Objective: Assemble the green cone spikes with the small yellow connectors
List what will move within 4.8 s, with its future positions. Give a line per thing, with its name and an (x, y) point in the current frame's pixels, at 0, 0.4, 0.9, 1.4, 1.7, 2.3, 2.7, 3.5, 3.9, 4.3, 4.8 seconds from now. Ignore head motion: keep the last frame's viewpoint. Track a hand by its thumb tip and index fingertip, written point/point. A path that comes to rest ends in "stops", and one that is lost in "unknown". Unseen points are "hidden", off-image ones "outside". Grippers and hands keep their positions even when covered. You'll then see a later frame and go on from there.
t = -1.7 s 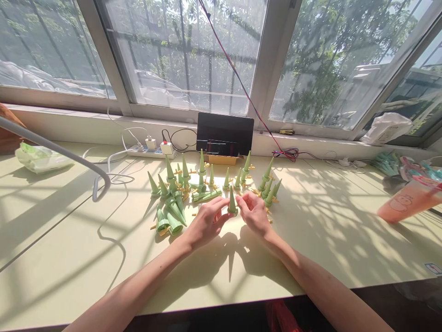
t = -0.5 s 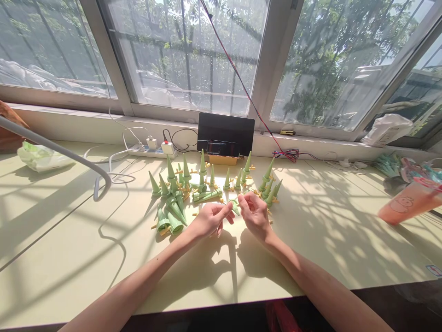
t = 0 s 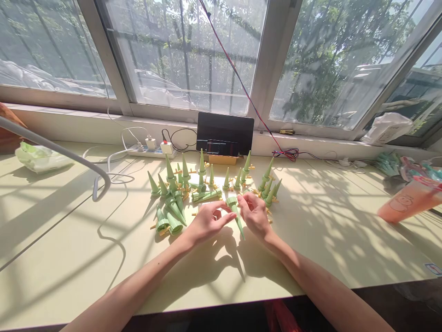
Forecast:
green cone spike: (235, 213) (234, 211) (234, 208) (237, 201) (235, 204) (235, 206) (235, 205) (235, 203) (230, 200) (229, 202) (227, 204)
left hand: (238, 214)/(230, 217) (233, 216)/(228, 213) (231, 213)/(237, 204) (232, 205)/(230, 199) (232, 198)/(231, 217) (236, 206)/(231, 212) (235, 212)/(235, 203) (233, 211)/(239, 200) (233, 209)/(234, 202) (234, 208)/(231, 204) (234, 207)/(226, 212)

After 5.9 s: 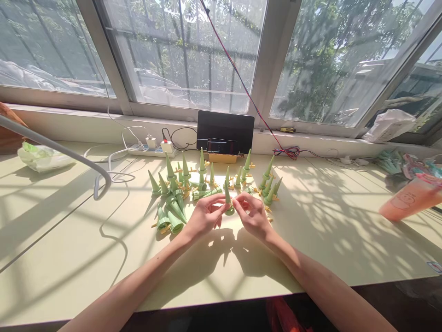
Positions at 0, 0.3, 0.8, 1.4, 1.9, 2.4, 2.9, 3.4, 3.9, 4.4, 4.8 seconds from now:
green cone spike: (229, 201) (228, 200) (229, 198) (227, 196) (194, 171) (202, 176) (212, 184) (219, 190) (221, 215) (220, 225) (220, 225)
small yellow connector: hidden hidden hidden hidden hidden hidden hidden hidden (230, 210) (231, 200) (231, 207)
left hand: (235, 206)/(232, 203) (232, 204)/(235, 199) (233, 205)/(236, 203) (231, 202)/(228, 207) (203, 180)/(202, 184) (210, 184)/(206, 186) (218, 191)/(215, 191) (223, 196)/(220, 190) (223, 216)/(225, 209) (225, 198)/(222, 206) (230, 203)/(230, 211)
right hand: (233, 201)/(235, 208) (229, 208)/(232, 210) (228, 212)/(231, 215) (226, 209)/(230, 210) (213, 222)/(207, 213) (205, 230)/(201, 221) (229, 205)/(219, 205) (231, 208)/(228, 210) (233, 207)/(238, 210) (233, 197)/(236, 201) (231, 207)/(235, 207)

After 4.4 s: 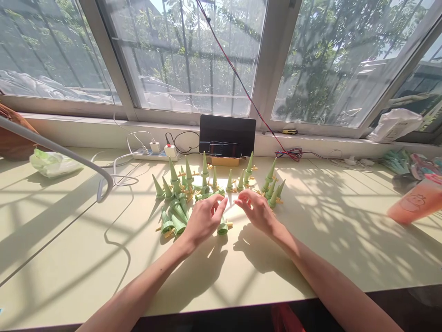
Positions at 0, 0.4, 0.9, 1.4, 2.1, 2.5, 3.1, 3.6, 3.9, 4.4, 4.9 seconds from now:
green cone spike: (222, 226) (222, 226) (222, 226) (222, 226) (224, 221) (225, 222) (217, 189) (216, 195) (219, 195) (221, 196) (223, 198)
left hand: (228, 201)/(226, 209) (233, 206)/(233, 214) (229, 207)/(229, 216) (230, 207)/(229, 216) (229, 215)/(227, 217) (234, 219)/(231, 219) (221, 200)/(227, 193) (224, 206)/(226, 193) (225, 206)/(230, 195) (227, 208)/(232, 198) (230, 210)/(235, 199)
right hand: (236, 200)/(240, 204) (235, 209)/(238, 210) (238, 211)/(235, 209) (238, 210)/(235, 209) (244, 202)/(241, 202) (242, 203)/(240, 202) (245, 202)/(243, 201) (245, 207)/(241, 205) (244, 205)/(241, 203) (242, 204)/(239, 203) (239, 206)/(236, 206)

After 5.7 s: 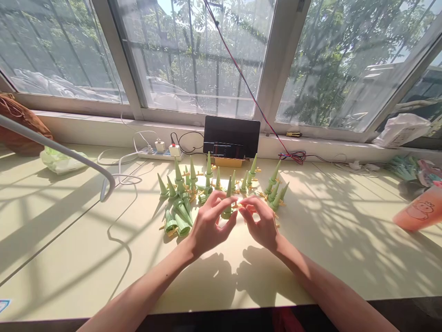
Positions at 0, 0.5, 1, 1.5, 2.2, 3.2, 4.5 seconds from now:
right hand: (242, 207)/(240, 207) (243, 207)/(243, 212) (246, 205)/(249, 221) (246, 206)/(246, 221) (243, 208)/(245, 222) (242, 208)/(241, 211) (243, 207)/(240, 214)

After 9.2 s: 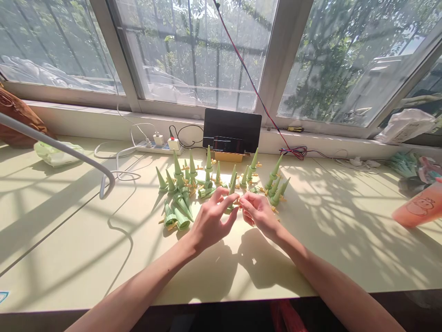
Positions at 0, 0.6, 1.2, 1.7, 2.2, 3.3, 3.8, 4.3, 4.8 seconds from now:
green cone spike: (231, 195) (233, 195) (231, 195) (231, 194) (232, 196) (234, 203) (242, 198) (243, 189) (244, 190)
left hand: (234, 207)/(239, 199) (233, 208)/(239, 201) (234, 206)/(238, 197) (234, 205)/(238, 196) (235, 207)/(240, 198) (234, 212)/(237, 189) (239, 211)/(237, 197) (245, 231)/(243, 237) (245, 231)/(240, 240)
right hand: (240, 198)/(244, 209) (240, 199)/(246, 212) (238, 196)/(241, 209) (243, 198)/(244, 206) (248, 194)/(252, 203) (239, 196)/(238, 199) (246, 191)/(249, 195) (237, 179)/(239, 182) (240, 180)/(240, 180)

